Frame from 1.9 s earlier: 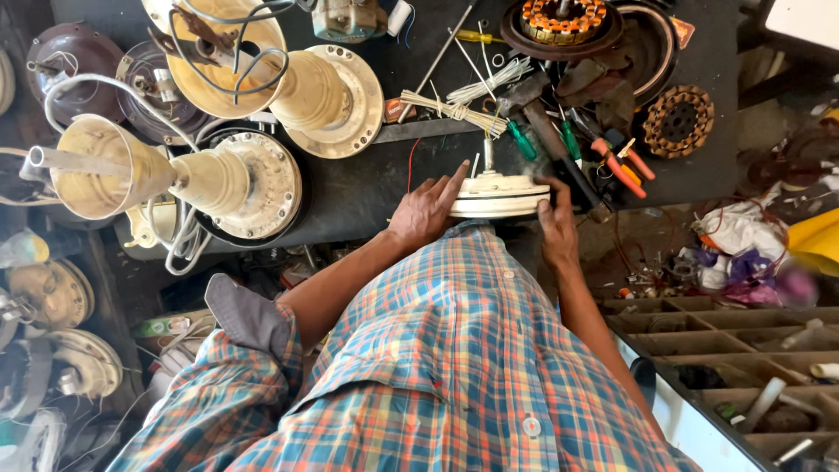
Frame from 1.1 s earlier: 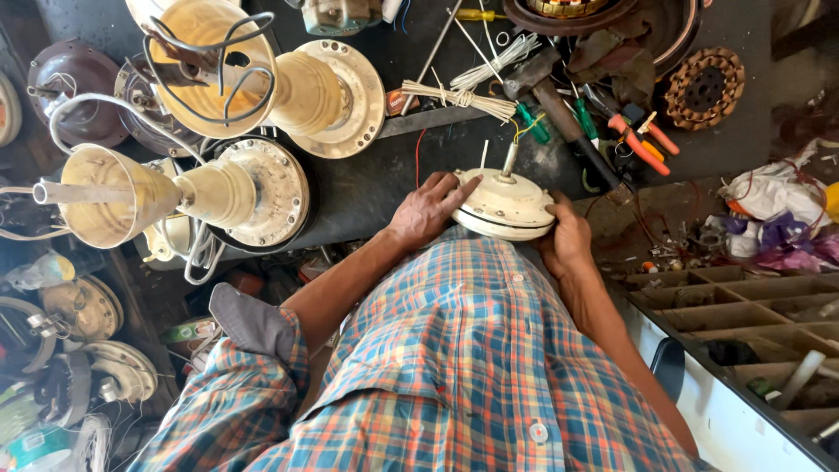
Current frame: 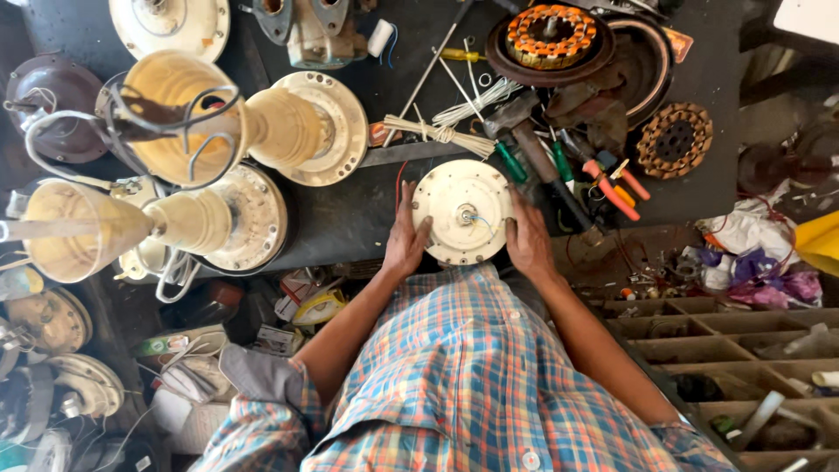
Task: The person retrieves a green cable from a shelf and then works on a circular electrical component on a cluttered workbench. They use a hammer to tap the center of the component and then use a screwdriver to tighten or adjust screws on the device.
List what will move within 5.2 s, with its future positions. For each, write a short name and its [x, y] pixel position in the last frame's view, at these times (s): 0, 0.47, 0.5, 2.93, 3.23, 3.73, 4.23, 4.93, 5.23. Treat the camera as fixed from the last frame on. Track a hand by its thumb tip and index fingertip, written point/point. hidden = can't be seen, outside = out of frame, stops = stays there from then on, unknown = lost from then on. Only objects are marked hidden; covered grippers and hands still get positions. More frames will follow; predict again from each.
cream ceiling fan motor with bare shaft: [464, 212] [461, 209] [462, 208] [442, 195] [445, 224] [430, 230] stops
tied bundle of white cord: [440, 134] [440, 134] [440, 134] [440, 134] [440, 134] [440, 134] [394, 162] [419, 220] [400, 224]
left hand: [430, 221]/[403, 182] [414, 206]/[400, 183] [414, 206]/[401, 182] [396, 182]/[382, 158] [392, 207]/[377, 189] [382, 224]/[366, 209] [379, 232]/[368, 219] stops
right hand: [509, 220]/[514, 187] [512, 212]/[513, 176] [511, 212]/[512, 176] [465, 210]/[471, 176] [487, 232]/[488, 201] [432, 182]/[424, 172] [420, 154]/[409, 149] [422, 145]/[416, 139] [422, 144]/[412, 142]

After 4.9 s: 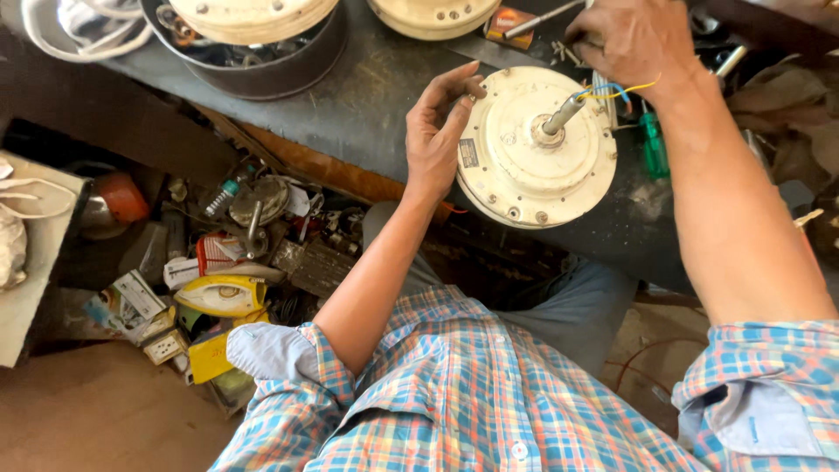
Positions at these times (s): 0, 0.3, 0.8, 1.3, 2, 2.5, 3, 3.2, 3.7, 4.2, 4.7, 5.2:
cream ceiling fan motor with bare shaft: [536, 147] [544, 141] [538, 144] [549, 137] [577, 109] [581, 112] [561, 120] [555, 121] [554, 126] [556, 127] [556, 129] [556, 111]
thin metal rod: hidden hidden [636, 34] [646, 149] [611, 152] [667, 116] [603, 140] [587, 141] hidden hidden hidden hidden
tied bundle of white cord: [596, 66] [599, 6] [592, 3] stops
left hand: [471, 101]/[474, 67] [479, 92]/[484, 59] [476, 101]/[480, 69] [505, 224]/[545, 136] [557, 162]/[565, 42] [550, 163]/[575, 66] [539, 169]/[575, 84] [540, 173]/[575, 88] [540, 179]/[573, 89] [540, 181]/[571, 91] [539, 184]/[576, 102] [514, 153]/[564, 119]
right hand: [581, 50]/[578, 39] [578, 51]/[566, 43] [626, 34]/[637, 25] [633, 155]/[632, 146] [648, 111]/[653, 100] [664, 117]/[665, 111] [612, 148]/[618, 126] [592, 151]/[597, 132] [582, 161]/[580, 145] [587, 173]/[575, 153] [575, 174]/[578, 155] [573, 197]/[583, 177]

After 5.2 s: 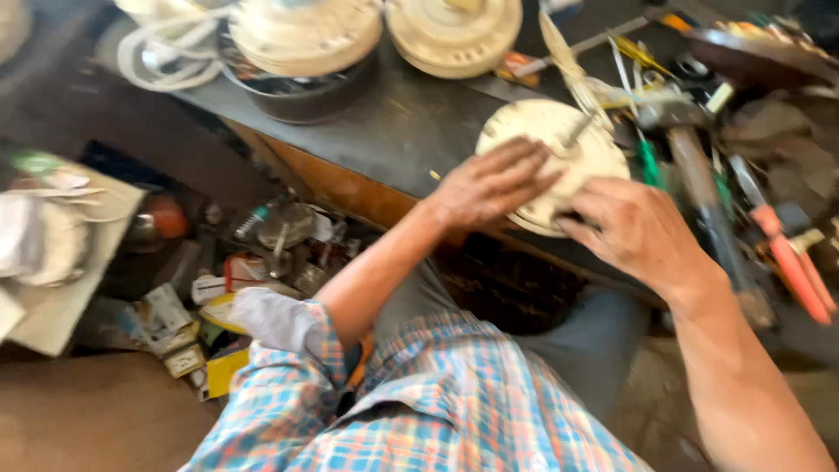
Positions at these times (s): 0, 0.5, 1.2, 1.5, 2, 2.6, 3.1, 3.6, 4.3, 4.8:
cream ceiling fan motor with bare shaft: [551, 164] [561, 181] [551, 170] [551, 176] [550, 176] [553, 178] [551, 175] [551, 170] stops
green-handled screwdriver: [732, 200] [732, 200] [732, 200] [732, 200] [732, 200] [732, 200] [732, 200] [732, 200] [809, 213] outside
left hand: [517, 199]/[557, 170] [522, 248]/[570, 192] [530, 221]/[571, 172] [524, 224]/[568, 175] [520, 228]/[570, 175] [522, 227]/[571, 176] [530, 224]/[573, 175] [532, 219]/[579, 167] [533, 215]/[581, 161] [532, 213]/[588, 156]
right hand: [568, 231]/[576, 215] [554, 245]/[561, 223] [568, 231]/[579, 216] [567, 234]/[574, 221] [567, 232]/[575, 219] [568, 234]/[576, 222] [569, 232]/[580, 222] [626, 211]/[644, 196] [799, 216]/[822, 205] outside

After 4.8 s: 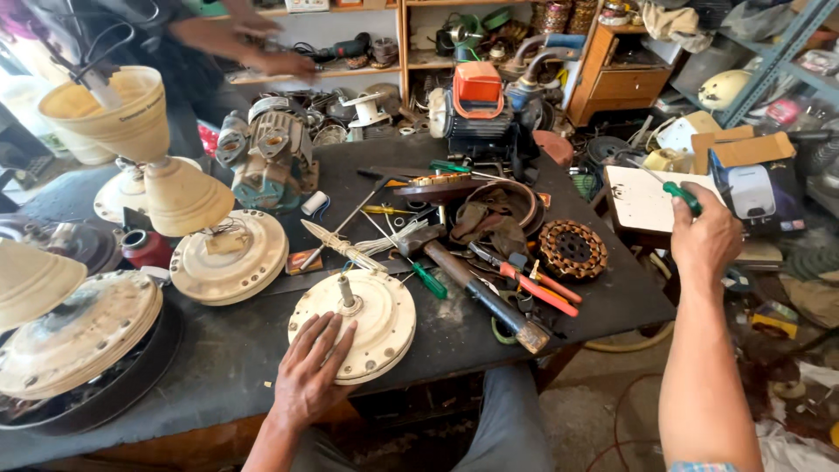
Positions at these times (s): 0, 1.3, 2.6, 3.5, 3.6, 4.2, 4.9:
green-handled screwdriver: [671, 189] [407, 310] [335, 333] [340, 329] [335, 332] [349, 321] [354, 310]
left hand: [353, 384]/[354, 324] [346, 402]/[341, 343] [345, 399]/[344, 343] [346, 398]/[345, 341] [345, 395]/[345, 341] [347, 392]/[345, 338] [354, 381]/[349, 329]
right hand: [675, 200]/[686, 189] [421, 302]/[423, 257] [324, 334]/[308, 290] [324, 323]/[308, 282] [329, 324]/[305, 283] [337, 317]/[318, 275] [343, 314]/[313, 260]

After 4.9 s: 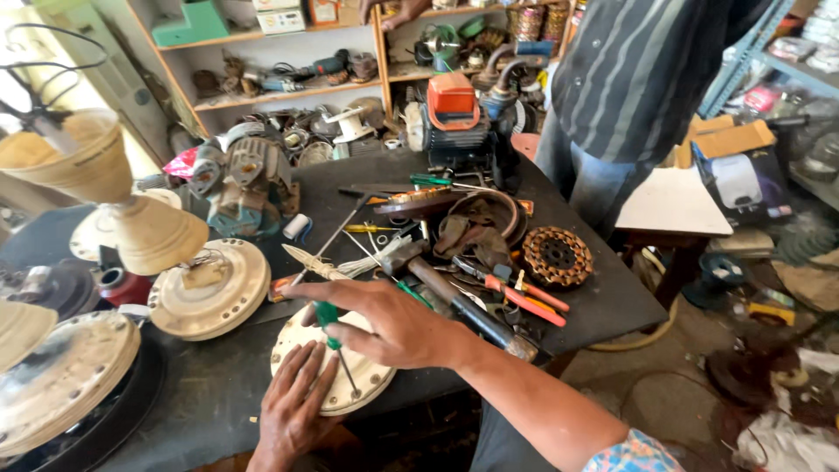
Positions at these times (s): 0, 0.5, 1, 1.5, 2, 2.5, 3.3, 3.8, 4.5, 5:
green-handled screwdriver: [332, 336] [336, 339] [356, 338] [573, 153] [568, 150] [569, 124] [567, 122] stops
left hand: [342, 410]/[333, 356] [343, 412]/[338, 358] [345, 414]/[338, 360] [348, 410]/[334, 358] [353, 398]/[325, 351] [333, 386]/[323, 356] [328, 381]/[324, 355] stops
right hand: [321, 340]/[287, 288] [323, 345]/[296, 294] [355, 342]/[330, 289] [580, 159]/[593, 155] [569, 160]/[573, 147] [565, 136]/[573, 121] [562, 131]/[569, 115] [556, 128]/[563, 113] stops

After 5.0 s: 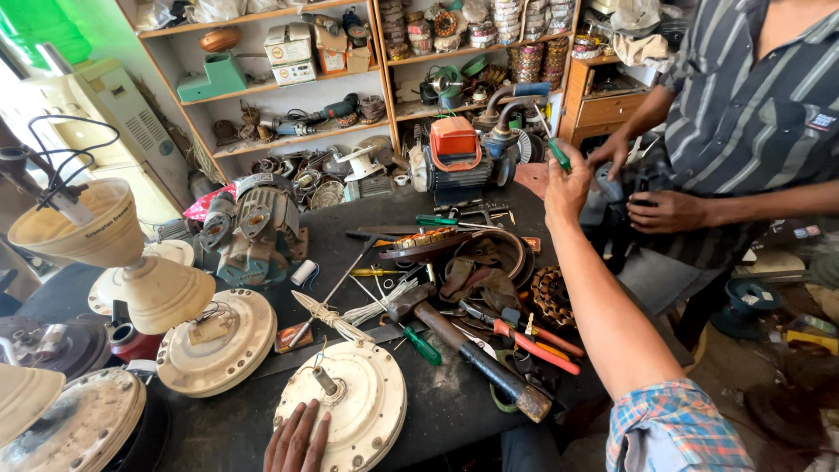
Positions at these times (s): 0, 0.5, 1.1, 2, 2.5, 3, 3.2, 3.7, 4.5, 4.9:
cream ceiling fan motor with bare shaft: [341, 405] [341, 405] [341, 405] [341, 405] [341, 405] [341, 405] [341, 405] [337, 405] [344, 426] [344, 432]
green-handled screwdriver: [556, 149] [567, 144] [574, 137] [541, 173] [535, 171] [510, 226] [512, 294] [575, 395] [599, 390] [589, 369]
right hand: [552, 159]/[558, 141] [573, 147]/[576, 139] [583, 140]/[585, 132] [537, 174]/[539, 163] [534, 174]/[528, 166] [522, 226]/[505, 213] [529, 290]/[505, 263] [623, 388]/[586, 353] [654, 382]/[626, 363] [612, 383]/[621, 363]

